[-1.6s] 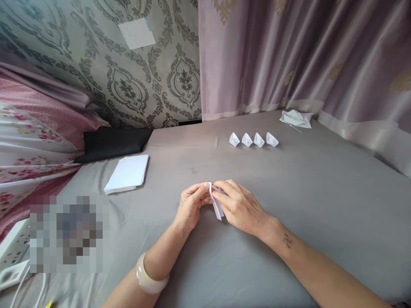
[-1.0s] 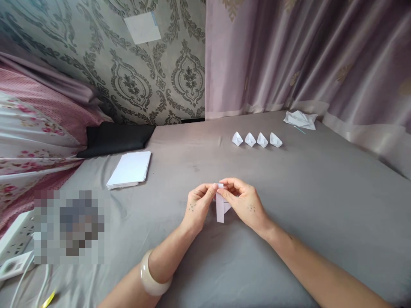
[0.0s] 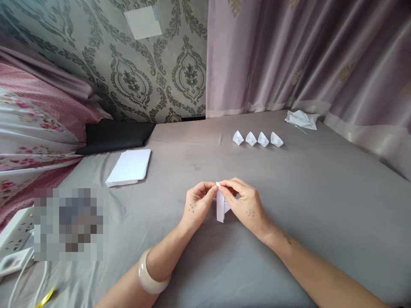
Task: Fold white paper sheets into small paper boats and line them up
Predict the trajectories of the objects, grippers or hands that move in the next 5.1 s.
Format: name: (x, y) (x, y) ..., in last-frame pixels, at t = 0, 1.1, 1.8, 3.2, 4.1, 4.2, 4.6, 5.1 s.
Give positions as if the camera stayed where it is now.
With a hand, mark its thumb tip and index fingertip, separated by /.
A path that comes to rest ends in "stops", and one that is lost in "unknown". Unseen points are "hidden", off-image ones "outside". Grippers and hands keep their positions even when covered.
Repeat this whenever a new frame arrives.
folded white paper: (222, 203) (224, 211) (222, 203) (219, 192) (223, 200) (224, 202) (235, 204) (242, 208)
left hand: (219, 187)/(220, 188) (219, 185)/(216, 194) (216, 182)/(209, 194) (214, 182)/(217, 182) (221, 185)/(224, 185) (220, 186)/(225, 185) (229, 188)/(231, 184) (234, 190)/(236, 190)
right hand: (222, 187)/(217, 186) (220, 189)/(220, 198) (224, 182)/(220, 193) (224, 187)/(221, 188) (226, 187)/(225, 187) (226, 187)/(224, 184) (233, 188)/(231, 187) (244, 193)/(235, 193)

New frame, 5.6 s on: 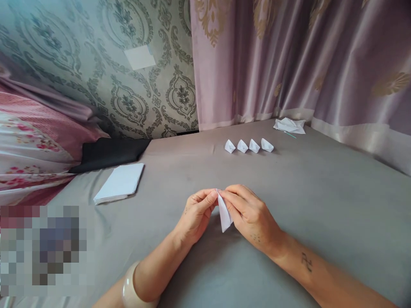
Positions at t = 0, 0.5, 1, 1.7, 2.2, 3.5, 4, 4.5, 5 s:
folded white paper: (224, 214) (222, 220) (217, 217) (216, 213) (217, 213) (216, 214) (211, 208) (218, 200) (217, 200)
left hand: (217, 192)/(221, 194) (220, 194)/(222, 197) (217, 192)/(219, 198) (217, 192)/(217, 194) (217, 192)/(217, 194) (215, 188)/(213, 197) (207, 183)/(206, 194) (214, 191)/(217, 194) (213, 191)/(217, 193)
right hand: (232, 200)/(216, 194) (224, 199)/(222, 205) (222, 198)/(219, 198) (224, 197)/(215, 191) (218, 196)/(217, 192) (213, 194)/(213, 201) (206, 190)/(208, 197) (218, 183)/(218, 189) (218, 183)/(218, 189)

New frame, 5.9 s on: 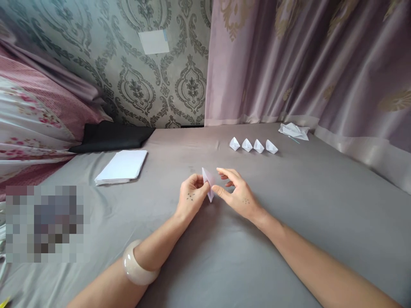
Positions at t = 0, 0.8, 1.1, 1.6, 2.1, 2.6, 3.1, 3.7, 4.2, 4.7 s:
folded white paper: (208, 183) (208, 183) (210, 184) (213, 186) (213, 187) (213, 188) (216, 185) (222, 189) (219, 187) (217, 190)
left hand: (211, 184)/(210, 183) (212, 183)/(210, 171) (211, 184)/(209, 172) (219, 183)/(221, 176) (212, 179)/(218, 179) (215, 179)/(217, 178) (214, 178)/(217, 180) (219, 182)/(220, 188) (214, 180)/(212, 191) (212, 186)/(207, 196)
right hand: (214, 187)/(216, 171) (219, 187)/(215, 190) (219, 185)/(213, 176) (227, 187)/(213, 172) (225, 189)/(212, 174) (217, 182)/(214, 181) (219, 179)/(215, 179) (222, 176)/(219, 181) (221, 179)/(217, 184) (220, 184)/(218, 186)

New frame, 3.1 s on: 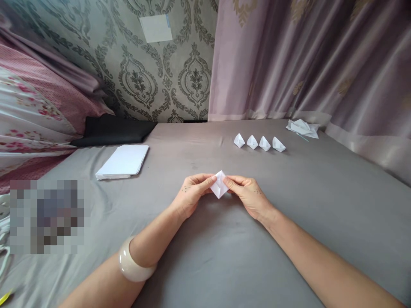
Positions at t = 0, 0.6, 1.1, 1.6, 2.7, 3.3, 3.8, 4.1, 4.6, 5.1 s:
left hand: (218, 177)/(221, 179) (223, 182)/(224, 188) (217, 179)/(215, 190) (215, 184)/(209, 195) (216, 197)/(215, 199) (215, 192)/(215, 196) (214, 189)/(214, 194) (214, 186)/(213, 191) (215, 185)/(210, 191) (214, 185)/(208, 191)
right hand: (223, 178)/(218, 177) (226, 175)/(223, 180) (224, 178)/(221, 183) (224, 183)/(221, 185) (230, 204)/(217, 198) (225, 196)/(217, 194) (228, 190)/(224, 195) (228, 186)/(228, 194) (228, 186)/(230, 194) (229, 187)/(232, 193)

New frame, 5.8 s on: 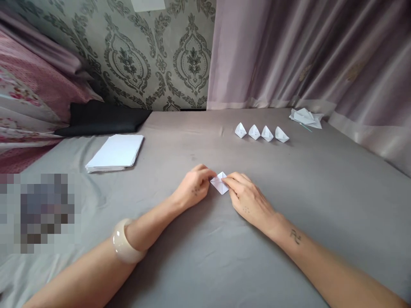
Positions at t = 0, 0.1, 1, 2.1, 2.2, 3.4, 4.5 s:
folded white paper: (220, 183) (220, 183) (220, 183) (220, 180) (220, 180) (222, 184) (223, 175)
left hand: (204, 178)/(216, 178) (199, 178)/(208, 175) (211, 179)/(211, 180) (200, 179)/(208, 182) (200, 179)/(207, 182) (216, 182)/(215, 184) (222, 177)/(222, 178)
right hand: (233, 187)/(219, 186) (234, 188)/(220, 187) (228, 191)/(220, 188) (219, 194)/(213, 180) (218, 194)/(212, 180) (223, 180)/(222, 168) (225, 177)/(225, 177)

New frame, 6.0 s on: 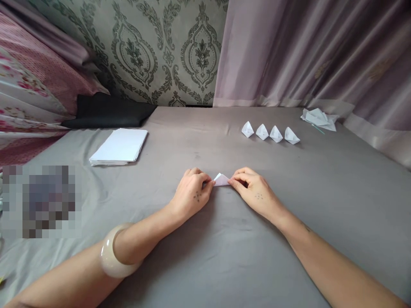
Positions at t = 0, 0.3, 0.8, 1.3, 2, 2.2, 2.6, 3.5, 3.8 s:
left hand: (213, 181)/(212, 187) (213, 181)/(212, 186) (214, 182)/(210, 188) (212, 182)/(210, 186) (215, 185)/(226, 185) (216, 185)/(225, 186) (214, 182)/(224, 183) (205, 173)/(210, 171) (205, 174)/(210, 172)
right hand: (231, 180)/(229, 186) (229, 179)/(230, 185) (228, 179)/(232, 188) (227, 179)/(231, 187) (244, 191)/(227, 183) (245, 191)/(229, 184) (243, 190)/(226, 183) (215, 199)/(209, 184) (224, 199)/(216, 183)

